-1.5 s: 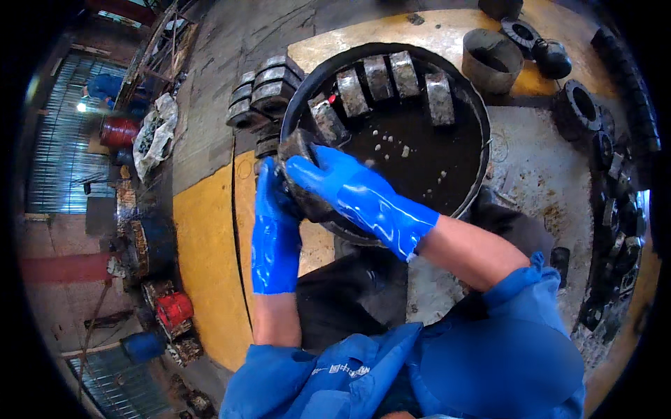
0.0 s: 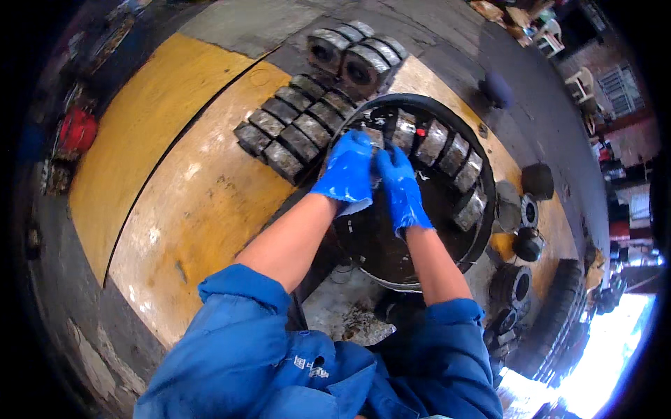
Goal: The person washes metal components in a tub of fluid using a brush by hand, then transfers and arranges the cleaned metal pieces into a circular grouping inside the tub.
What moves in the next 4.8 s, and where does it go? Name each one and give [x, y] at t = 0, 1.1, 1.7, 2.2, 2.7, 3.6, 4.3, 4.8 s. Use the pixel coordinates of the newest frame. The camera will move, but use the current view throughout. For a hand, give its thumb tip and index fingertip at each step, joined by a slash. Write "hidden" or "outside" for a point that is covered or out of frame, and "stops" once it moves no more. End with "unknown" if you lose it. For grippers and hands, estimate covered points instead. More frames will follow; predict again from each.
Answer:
curved grimy metal block: [371, 149] [370, 162] [370, 162] [370, 162] [370, 162] [370, 162] [367, 158] [363, 154]
curved grimy metal block: [283, 161] [285, 165] [262, 168] [237, 143] [438, 195] [436, 188] stops
left hand: [370, 141]/[373, 142] [270, 151]/[285, 153] [257, 148]/[274, 158] [235, 76]/[251, 99] [441, 160]/[429, 163] [458, 169]/[449, 164] [255, 115]/[264, 118] [239, 157]/[246, 159]
right hand: [377, 154]/[382, 145] [310, 201]/[316, 179] [302, 198]/[309, 179] [309, 195]/[317, 175] [437, 201]/[427, 180] [446, 190]/[437, 179] [351, 190]/[379, 164] [341, 178]/[357, 171]

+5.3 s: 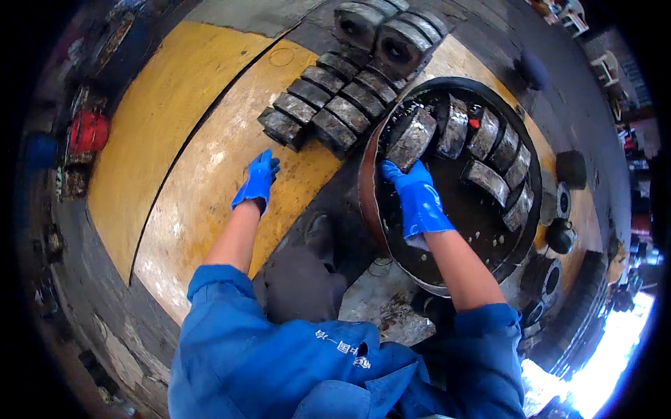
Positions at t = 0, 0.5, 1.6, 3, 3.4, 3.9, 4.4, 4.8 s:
curved grimy metal block: [281, 128] [275, 130] [254, 167] [493, 241] [499, 241] [500, 243] [474, 233] [487, 242]
left hand: [269, 152]/[271, 151] [261, 122]/[271, 125] [244, 109]/[257, 124] [504, 218]/[498, 219] [502, 231]/[500, 218] [496, 259]/[490, 221] [477, 249]/[462, 227] [492, 259]/[480, 237]
right hand: [389, 164]/[402, 157] [377, 202]/[381, 192] [351, 179]/[361, 175] [498, 234]/[486, 226] [510, 238]/[491, 234] [522, 229]/[524, 219] [500, 227]/[508, 218] [501, 229]/[510, 221]

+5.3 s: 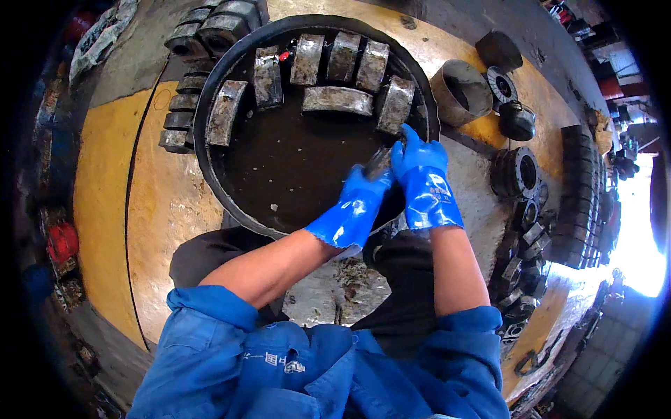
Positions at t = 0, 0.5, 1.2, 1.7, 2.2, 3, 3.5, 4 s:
curved grimy metal block: [176, 140] [176, 140] [176, 140] [176, 140] [178, 136] [209, 166] [128, 186] [249, 157]
left hand: [394, 171]/[371, 164] [391, 161]/[376, 156] [393, 165]/[376, 157] [307, 104]/[315, 92] [189, 139]/[196, 142] [194, 150]/[202, 145] [101, 154]/[122, 151] [241, 97]/[256, 103]
right hand: [398, 146]/[405, 132] [404, 147]/[409, 133] [403, 134]/[406, 120] [389, 133]/[392, 119] [369, 153]/[367, 132] [348, 178]/[343, 156] [259, 207]/[254, 182] [263, 161]/[253, 143]

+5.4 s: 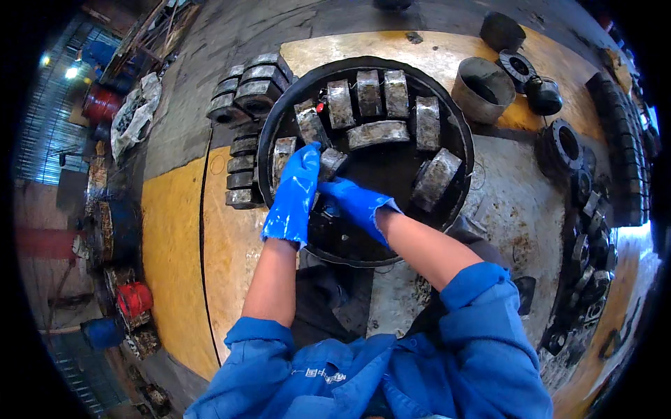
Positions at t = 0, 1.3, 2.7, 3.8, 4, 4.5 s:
curved grimy metal block: [283, 157] [283, 157] [283, 155] [287, 137] [282, 138] [282, 149]
left hand: [314, 152]/[316, 148] [315, 186]/[296, 160] [300, 165]/[267, 151] [299, 138]/[268, 132] [297, 138]/[269, 132] [323, 151]/[320, 139]
right hand: [313, 183]/[306, 177] [320, 195]/[313, 192] [325, 185]/[324, 186] [338, 193]/[332, 183] [339, 195]/[333, 179] [331, 204]/[323, 191]

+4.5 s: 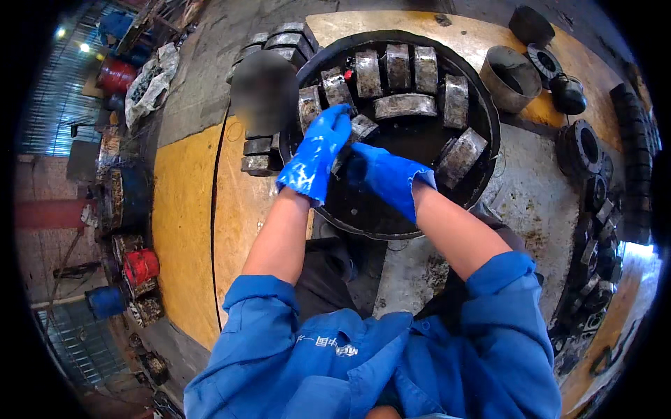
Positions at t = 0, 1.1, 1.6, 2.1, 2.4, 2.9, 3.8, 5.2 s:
curved grimy metal block: [353, 136] [347, 137] [341, 142] [345, 141] [343, 143] [330, 150] [318, 157] [318, 157]
left hand: [348, 117]/[345, 107] [334, 124]/[311, 123] [318, 148]/[340, 154] [337, 144]/[360, 139] [336, 145]/[354, 139] [316, 153]/[333, 149] [341, 127]/[356, 127] [253, 166]/[259, 167]
right hand: [352, 173]/[344, 158] [361, 154]/[362, 145] [356, 131]/[363, 121] [368, 137]/[367, 117] [368, 138]/[367, 121] [352, 156]/[349, 137] [370, 128]/[359, 115] [417, 141]/[414, 114]

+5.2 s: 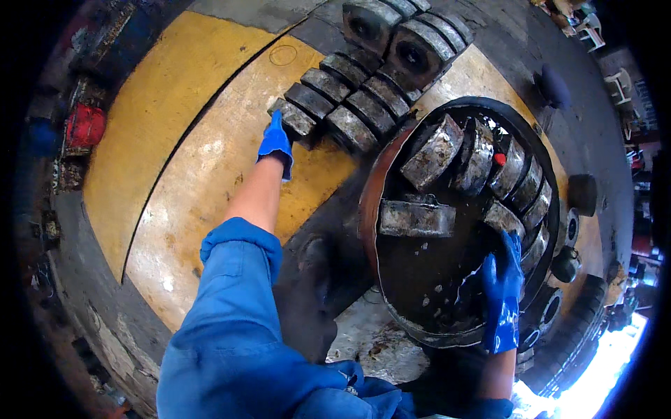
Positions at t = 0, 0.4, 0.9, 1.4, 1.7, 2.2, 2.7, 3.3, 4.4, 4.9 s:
curved grimy metal block: [292, 118] [286, 137] [262, 208] [258, 234] [476, 326] [466, 265] [451, 253] [458, 256] [468, 253] [473, 249]
red-handled brush: [500, 159] [500, 159] [500, 159] [500, 159] [500, 159] [500, 159] [500, 159] [500, 159] hidden [520, 292]
left hand: [283, 115]/[284, 117] [266, 123]/[283, 125] [246, 173]/[261, 181] [212, 136]/[242, 126] [472, 182]/[454, 179] [475, 231]/[464, 227] [453, 212]/[438, 214] [466, 250]/[451, 244] [478, 283]/[479, 272] [476, 277]/[474, 264]
right hand: [492, 260]/[505, 234] [490, 257]/[503, 232] [486, 255]/[499, 231] [441, 302]/[435, 260] [478, 350]/[466, 297] [479, 272]/[468, 259] [465, 272]/[456, 254] [487, 278]/[487, 261] [504, 135]/[507, 127] [522, 290]/[523, 279]

